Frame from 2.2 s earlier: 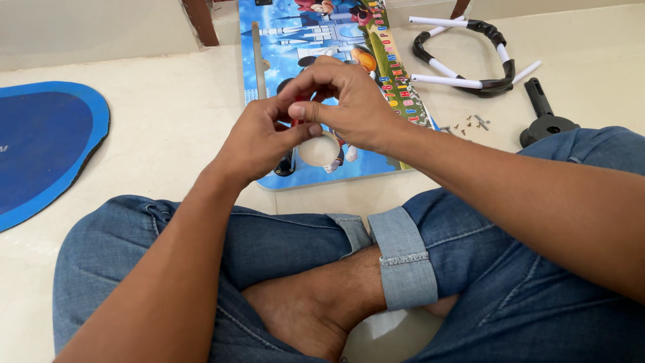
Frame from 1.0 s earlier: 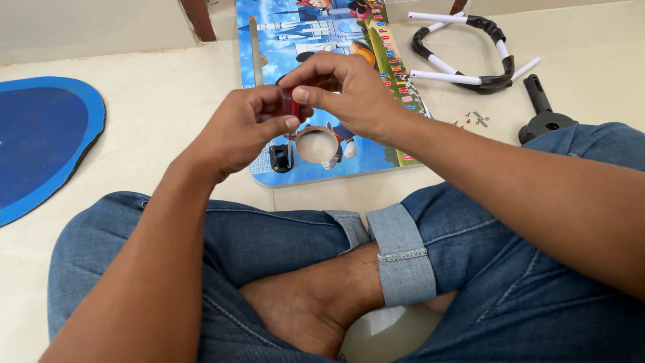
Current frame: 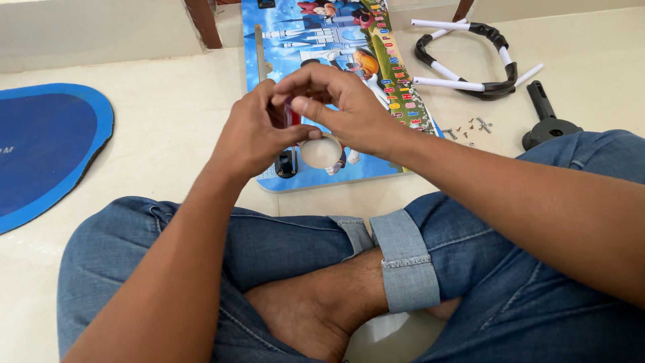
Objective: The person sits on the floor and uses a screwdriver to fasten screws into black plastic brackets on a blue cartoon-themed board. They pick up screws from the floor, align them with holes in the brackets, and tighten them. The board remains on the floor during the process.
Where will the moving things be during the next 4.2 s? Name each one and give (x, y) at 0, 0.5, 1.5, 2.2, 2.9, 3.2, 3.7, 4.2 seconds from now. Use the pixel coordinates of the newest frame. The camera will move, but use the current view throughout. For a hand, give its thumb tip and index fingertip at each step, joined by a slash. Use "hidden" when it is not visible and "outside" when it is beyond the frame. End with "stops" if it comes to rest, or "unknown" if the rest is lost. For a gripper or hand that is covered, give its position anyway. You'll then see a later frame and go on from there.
red-handled screwdriver: (292, 119) (307, 125) (310, 119) (316, 122) (313, 122) stops
left hand: (313, 132)/(290, 109) (309, 139)/(312, 124) (314, 132)/(314, 118) (326, 133)/(321, 121) (325, 133)/(312, 115) (325, 136)/(316, 114) (324, 134)/(317, 120) (322, 130)/(314, 116)
right hand: (294, 105)/(280, 93) (302, 119)/(295, 114) (308, 95)/(296, 68) (311, 98)/(302, 69) stops

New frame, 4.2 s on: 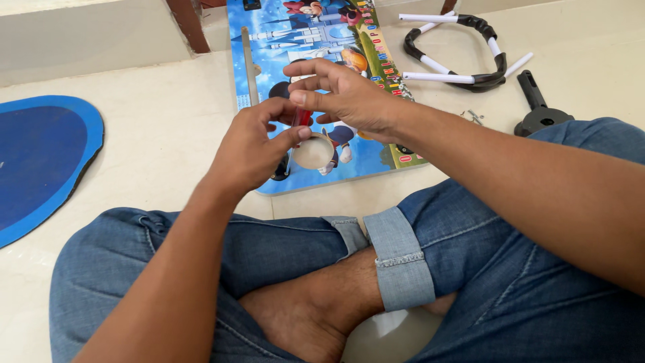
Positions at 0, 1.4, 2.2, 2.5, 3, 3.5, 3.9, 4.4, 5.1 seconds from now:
left hand: (311, 133)/(303, 119) (315, 129)/(307, 107) (319, 129)/(298, 110) (305, 134)/(307, 118) (305, 125)/(302, 110) (304, 125)/(302, 110) (310, 121)/(305, 105) (309, 115)/(301, 95) (308, 119)/(304, 100)
right hand: (295, 99)/(287, 75) (295, 100)/(282, 91) (296, 94)/(286, 104) (297, 96)/(284, 115) (297, 88)/(282, 114) (297, 90)/(283, 115) (299, 90)/(286, 105) (297, 90)/(287, 107) (297, 86)/(292, 95)

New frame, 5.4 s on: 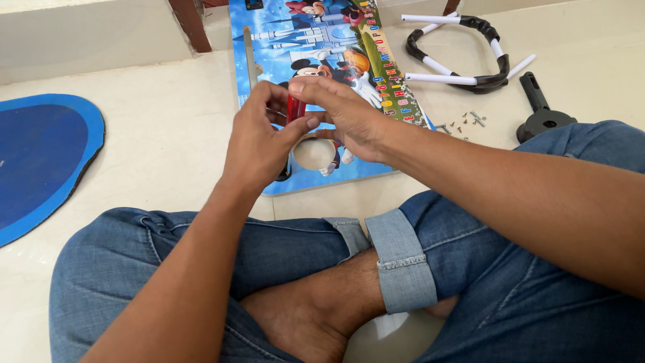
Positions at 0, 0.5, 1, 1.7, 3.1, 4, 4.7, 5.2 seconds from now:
red-handled screwdriver: (295, 114) (297, 115) (299, 117) (301, 119) (301, 117) (303, 117) (305, 126) (300, 126)
left hand: (314, 120)/(293, 103) (305, 120)/(310, 103) (304, 124)/(310, 113) (309, 130)/(296, 112) (315, 124)/(301, 108) (312, 123)/(320, 111) (306, 114)/(310, 96) (308, 114)/(308, 95)
right hand: (297, 89)/(289, 86) (300, 86)/(309, 57) (300, 90)/(282, 56) (305, 94)/(292, 88) (311, 95)/(292, 71) (304, 100)/(285, 70) (314, 94)/(295, 62) (312, 93)/(294, 63)

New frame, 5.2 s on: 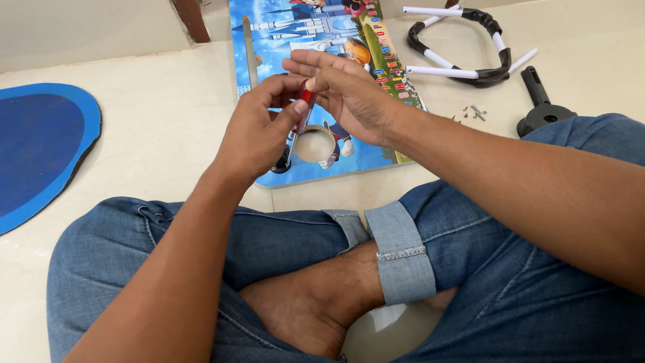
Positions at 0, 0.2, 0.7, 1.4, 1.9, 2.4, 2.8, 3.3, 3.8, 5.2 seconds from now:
red-handled screwdriver: (300, 118) (296, 114) (295, 117) (294, 117) (292, 114) (288, 117) (289, 118) (288, 112) (289, 112) (294, 115)
left hand: (308, 106)/(309, 87) (309, 110)/(297, 90) (300, 149)/(291, 131) (278, 174)/(285, 151) (284, 173)/(288, 163) (285, 174)/(288, 160) (298, 146)/(290, 132) (295, 112)/(291, 96) (304, 118)/(293, 104) (316, 114)/(294, 103)
right hand: (313, 85)/(294, 55) (310, 86)/(294, 57) (307, 84)/(289, 59) (303, 83)/(287, 68) (299, 72)/(280, 73) (292, 88)/(276, 70) (288, 89)/(279, 83) (291, 89)/(280, 86) (288, 90)/(285, 77) (293, 91)/(298, 83)

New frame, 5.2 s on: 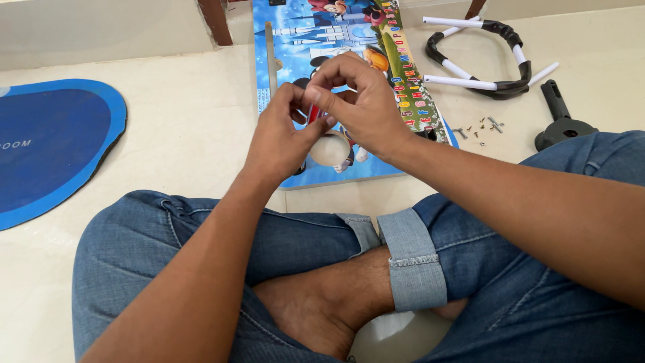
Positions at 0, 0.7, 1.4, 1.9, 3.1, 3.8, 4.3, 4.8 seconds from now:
left hand: (334, 118)/(312, 106) (332, 125)/(315, 105) (323, 129)/(302, 119) (319, 129)/(313, 124) (321, 130)/(312, 120) (320, 128)/(312, 117) (324, 133)/(305, 119) (319, 126)/(314, 120)
right hand: (314, 94)/(318, 86) (312, 90)/(311, 82) (316, 87)/(315, 80) (322, 85)/(309, 72) (323, 81)/(320, 70) (326, 79)/(320, 72) (319, 84)/(325, 76) (331, 75)/(320, 65)

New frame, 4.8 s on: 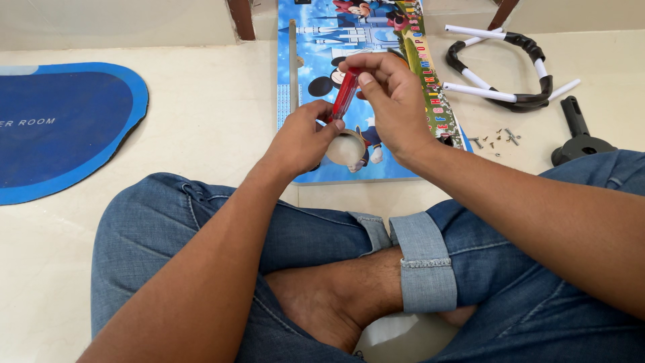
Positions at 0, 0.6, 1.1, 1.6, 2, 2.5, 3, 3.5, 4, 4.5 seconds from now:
red-handled screwdriver: (338, 113) (332, 115) (336, 114) (336, 115) (340, 115) (334, 115) (337, 116) (354, 94) (350, 75) (285, 77)
left hand: (343, 124)/(338, 118) (348, 129)/(323, 122) (337, 127)/(338, 115) (347, 130)/(336, 117) (344, 129)/(338, 117) (312, 163)/(317, 154) (317, 170)/(318, 163) (329, 155)/(328, 150) (349, 148)/(344, 135) (347, 120)/(342, 113)
right hand: (361, 74)/(351, 64) (347, 83)/(342, 70) (354, 77)/(343, 70) (348, 84)/(346, 72) (357, 80)/(345, 70) (352, 84)/(339, 68) (354, 83)/(341, 68) (365, 71)/(368, 27) (349, 82)/(349, 61) (345, 104)/(339, 96)

